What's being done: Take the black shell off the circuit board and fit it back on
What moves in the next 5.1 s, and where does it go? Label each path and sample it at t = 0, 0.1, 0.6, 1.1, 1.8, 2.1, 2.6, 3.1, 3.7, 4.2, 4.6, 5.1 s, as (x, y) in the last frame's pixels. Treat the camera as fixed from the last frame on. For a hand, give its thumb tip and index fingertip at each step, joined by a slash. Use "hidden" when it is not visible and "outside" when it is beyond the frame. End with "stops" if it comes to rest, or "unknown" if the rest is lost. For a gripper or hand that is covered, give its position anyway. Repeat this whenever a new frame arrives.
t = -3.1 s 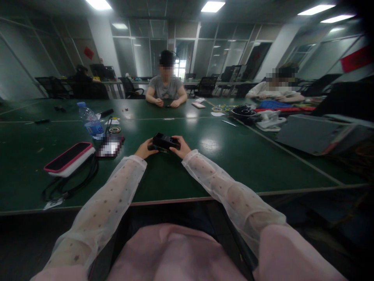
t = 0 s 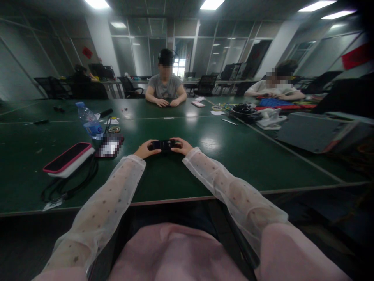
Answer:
black plastic shell: (162, 144) (162, 144) (163, 144) (164, 145) (164, 145) (164, 145) (165, 144) (171, 135) (180, 139) stops
right hand: (172, 150)/(170, 139) (172, 150)/(170, 139) (171, 150)/(171, 141) (170, 153)/(172, 142) (170, 153)/(172, 143) (170, 152)/(172, 143) (171, 151)/(173, 139) (174, 141)/(178, 134) (180, 143)/(186, 136) (185, 135)/(193, 129) (184, 136)/(188, 133) (176, 143)/(176, 140)

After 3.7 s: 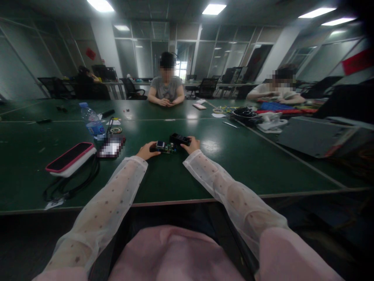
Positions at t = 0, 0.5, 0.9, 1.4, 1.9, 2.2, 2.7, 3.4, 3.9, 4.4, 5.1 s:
black plastic shell: (181, 140) (182, 141) (179, 140) (179, 140) (179, 140) (179, 140) (179, 140) (179, 140) (181, 141) (178, 135) (166, 145)
right hand: (181, 145)/(187, 138) (186, 138)/(194, 131) (185, 138)/(189, 135) (177, 144)/(177, 142) (177, 145)/(175, 144) (176, 146)/(175, 146) (177, 146)/(175, 146) (177, 146)/(175, 146) (182, 141)/(185, 135) (179, 142)/(184, 133) (172, 153)/(172, 142)

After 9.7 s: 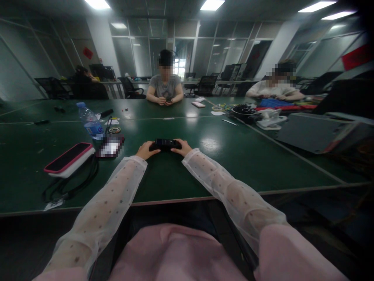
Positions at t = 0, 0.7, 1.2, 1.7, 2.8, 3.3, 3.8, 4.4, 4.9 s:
black plastic shell: (165, 144) (166, 144) (168, 140) (181, 135) (180, 139) (180, 135) (176, 137) (175, 137) (175, 134)
right hand: (172, 151)/(173, 141) (172, 150)/(173, 139) (173, 144)/(176, 138) (182, 140)/(188, 134) (182, 145)/(183, 135) (180, 139)/(184, 132) (175, 143)/(180, 136) (175, 144)/(179, 135) (176, 140)/(181, 131)

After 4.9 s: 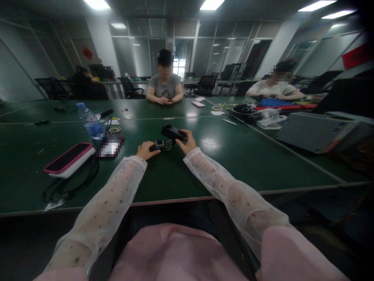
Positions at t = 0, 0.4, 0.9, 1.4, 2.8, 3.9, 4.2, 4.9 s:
black plastic shell: (175, 133) (168, 140) (168, 140) (166, 145) stops
right hand: (176, 140)/(181, 131) (172, 144)/(175, 135) (174, 146)/(175, 135) (173, 153)/(172, 141) (171, 152)/(173, 140) (172, 153)/(174, 142) stops

